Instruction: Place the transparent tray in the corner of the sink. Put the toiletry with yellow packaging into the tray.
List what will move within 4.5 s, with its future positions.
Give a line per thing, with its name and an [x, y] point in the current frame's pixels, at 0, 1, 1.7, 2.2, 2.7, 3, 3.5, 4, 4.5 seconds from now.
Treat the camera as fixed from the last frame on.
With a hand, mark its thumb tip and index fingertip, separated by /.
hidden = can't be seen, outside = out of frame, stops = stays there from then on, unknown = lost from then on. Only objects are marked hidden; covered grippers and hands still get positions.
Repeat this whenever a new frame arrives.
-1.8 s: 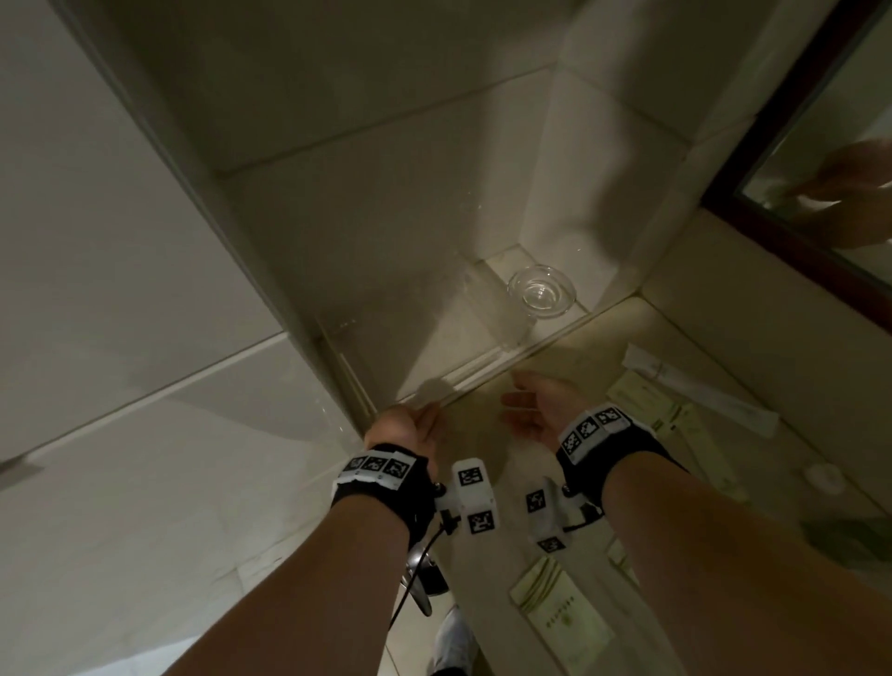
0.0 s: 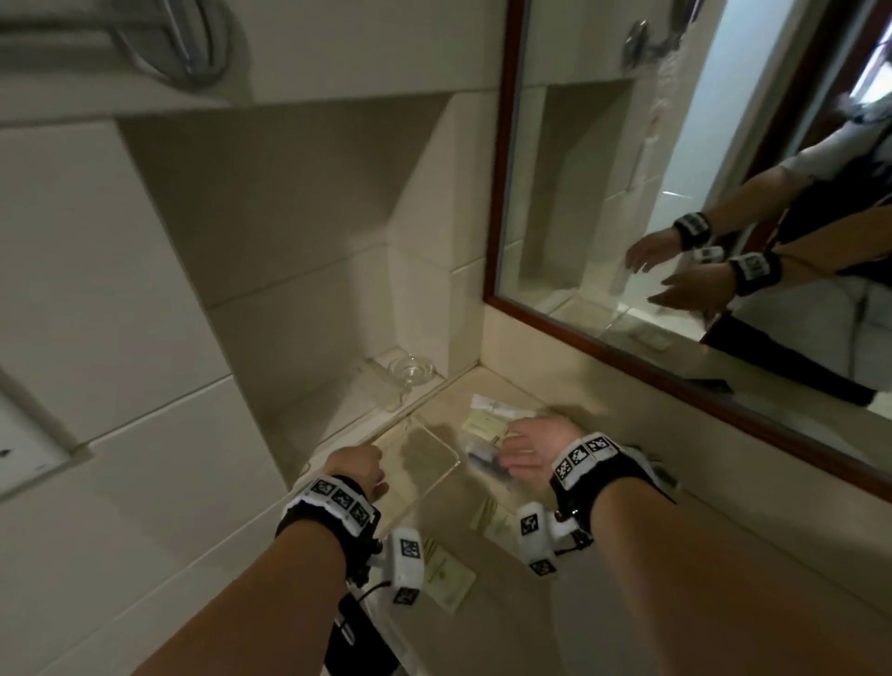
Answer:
yellow striped sachet: [446, 576] [446, 576] [455, 578] [436, 514] [388, 456] [383, 455] [392, 452] [395, 447] [400, 438]
left hand: [379, 457]/[378, 458] [417, 532]/[415, 531] [427, 563]/[425, 562] [430, 531]/[435, 531] [362, 463]/[359, 459] [358, 467]/[356, 468] [370, 464]/[369, 468] [372, 465]/[378, 464] [412, 449]/[417, 452]
right hand: [514, 430]/[509, 436] [525, 560]/[522, 568] [478, 573]/[477, 587] [440, 536]/[448, 537] [403, 441]/[397, 436] [400, 450]/[402, 447] [417, 449]/[417, 442] [442, 446]/[440, 441] [500, 450]/[496, 450]

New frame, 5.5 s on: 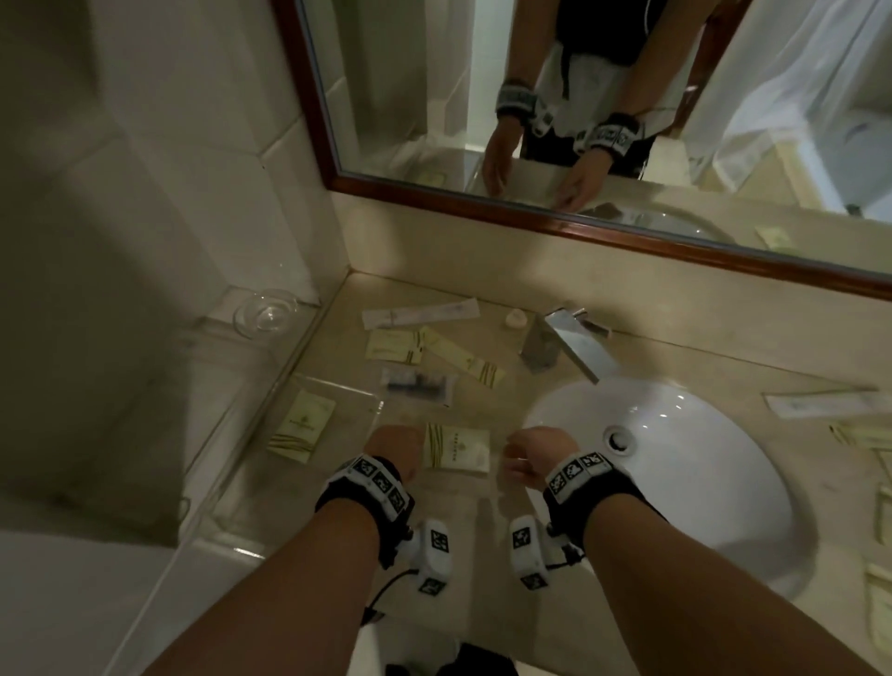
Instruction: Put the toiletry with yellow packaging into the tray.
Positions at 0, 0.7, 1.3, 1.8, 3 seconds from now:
yellow striped sachet: [457, 447] [463, 457] [362, 392] [308, 420] [338, 428]
left hand: [414, 439]/[415, 438] [448, 453]/[441, 451] [338, 400]/[339, 393] [286, 447]/[274, 445] [311, 463]/[297, 467]
right hand: [511, 443]/[515, 441] [499, 450]/[499, 443] [393, 372]/[394, 380] [333, 388]/[331, 394] [403, 387]/[397, 393]

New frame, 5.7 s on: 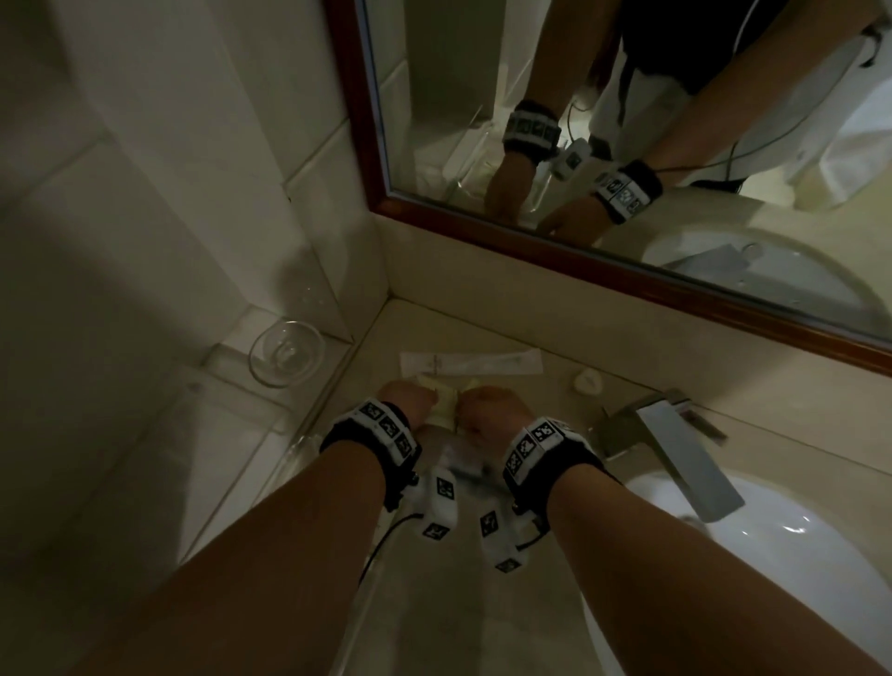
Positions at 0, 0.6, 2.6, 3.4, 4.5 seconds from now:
yellow striped sachet: [440, 403] [424, 382] [270, 593] hidden hidden
left hand: [436, 394]/[423, 396] [397, 416]/[390, 408] [235, 622]/[224, 633] [455, 545]/[472, 588] outside
right hand: [459, 412]/[455, 424] [410, 406]/[419, 410] [312, 553]/[320, 537] [667, 541]/[655, 500] outside

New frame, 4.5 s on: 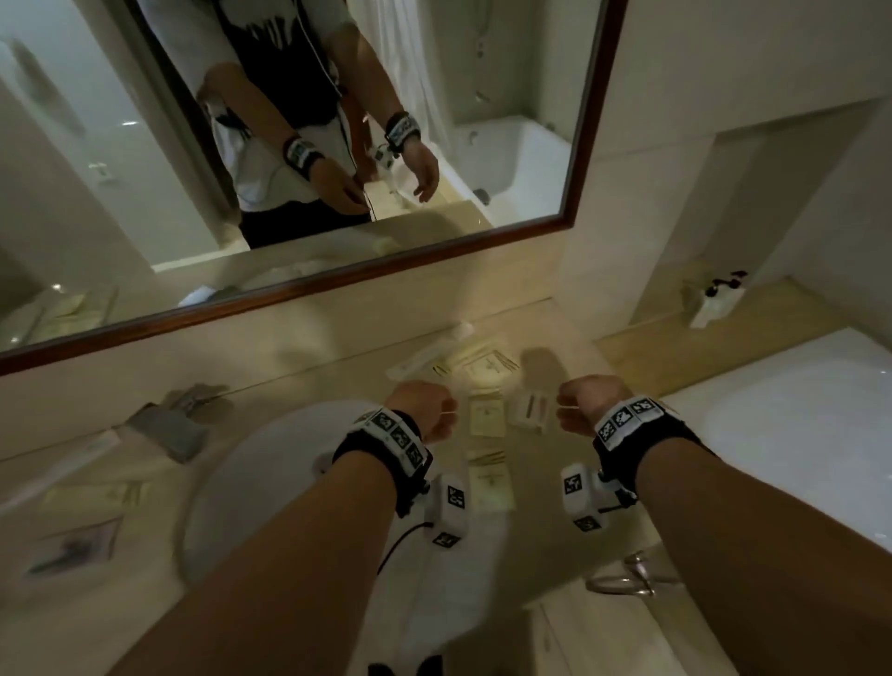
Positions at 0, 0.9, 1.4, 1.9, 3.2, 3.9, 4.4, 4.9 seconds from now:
yellow striped sachet: [491, 481] [497, 484] [409, 423] [170, 476] outside outside outside outside
left hand: [448, 394]/[454, 399] [489, 466]/[489, 480] [406, 399]/[406, 403] [156, 509]/[131, 513] outside outside outside [105, 408]/[114, 405]
right hand: [560, 397]/[558, 402] [508, 472]/[508, 476] [414, 438]/[413, 437] [199, 448]/[203, 439] outside outside outside [170, 369]/[193, 393]

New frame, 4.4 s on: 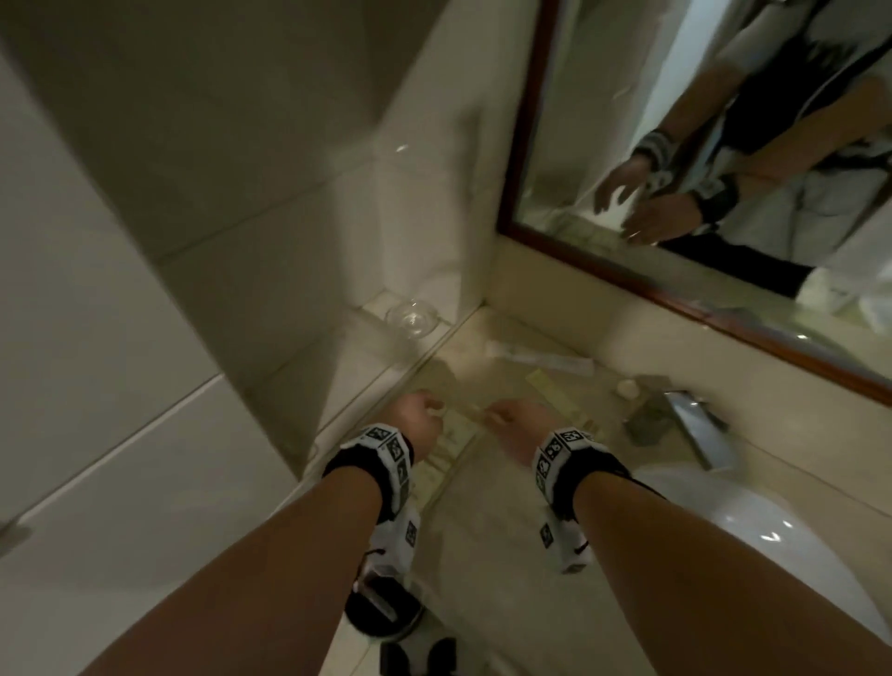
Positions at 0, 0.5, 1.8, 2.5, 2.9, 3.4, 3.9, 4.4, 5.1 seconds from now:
yellow striped sachet: hidden hidden outside outside outside [668, 480] [445, 429] [423, 420] [450, 437]
left hand: [438, 418]/[444, 404] [834, 438]/[840, 441] outside outside outside [647, 484]/[646, 491] [429, 442]/[425, 454] [408, 424]/[407, 441] [413, 386]/[422, 393]
right hand: [485, 415]/[493, 437] outside outside outside outside [690, 481]/[689, 471] [470, 417]/[468, 415] [451, 405]/[446, 398] [487, 375]/[478, 368]

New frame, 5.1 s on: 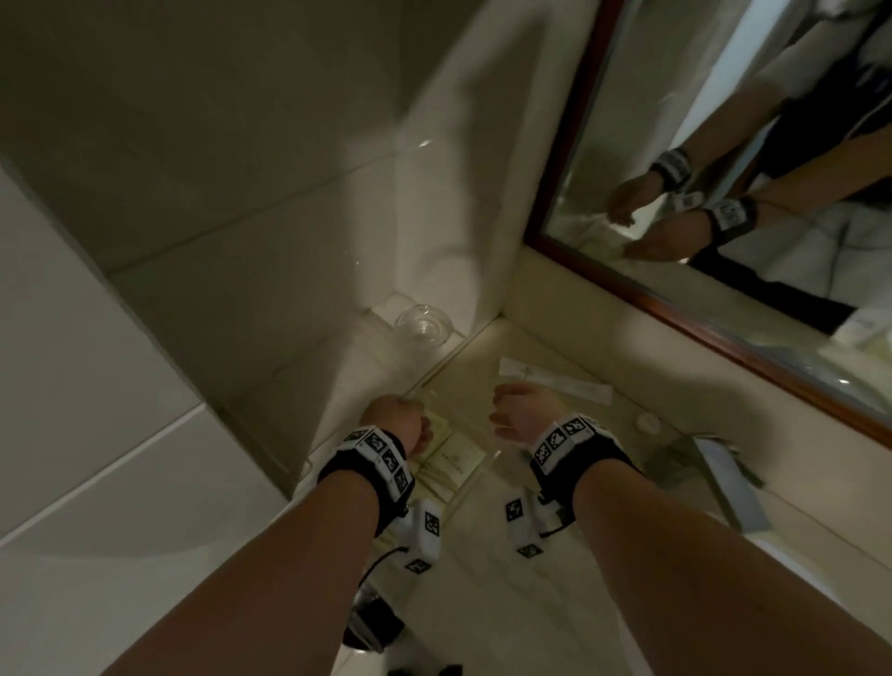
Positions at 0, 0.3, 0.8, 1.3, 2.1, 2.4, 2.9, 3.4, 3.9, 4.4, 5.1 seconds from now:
yellow striped sachet: outside outside outside outside outside outside outside outside [547, 487] [413, 487] [366, 492]
left hand: [418, 411]/[427, 420] [603, 372]/[612, 386] outside outside outside outside outside outside/[875, 558] [531, 526]/[531, 520] [378, 509]/[372, 506] [338, 512]/[336, 507]
right hand: [499, 405]/[490, 396] [709, 404]/[698, 398] outside outside outside outside outside [888, 560]/[862, 536] [540, 487]/[536, 478] [440, 465]/[440, 475] [397, 478]/[396, 478]

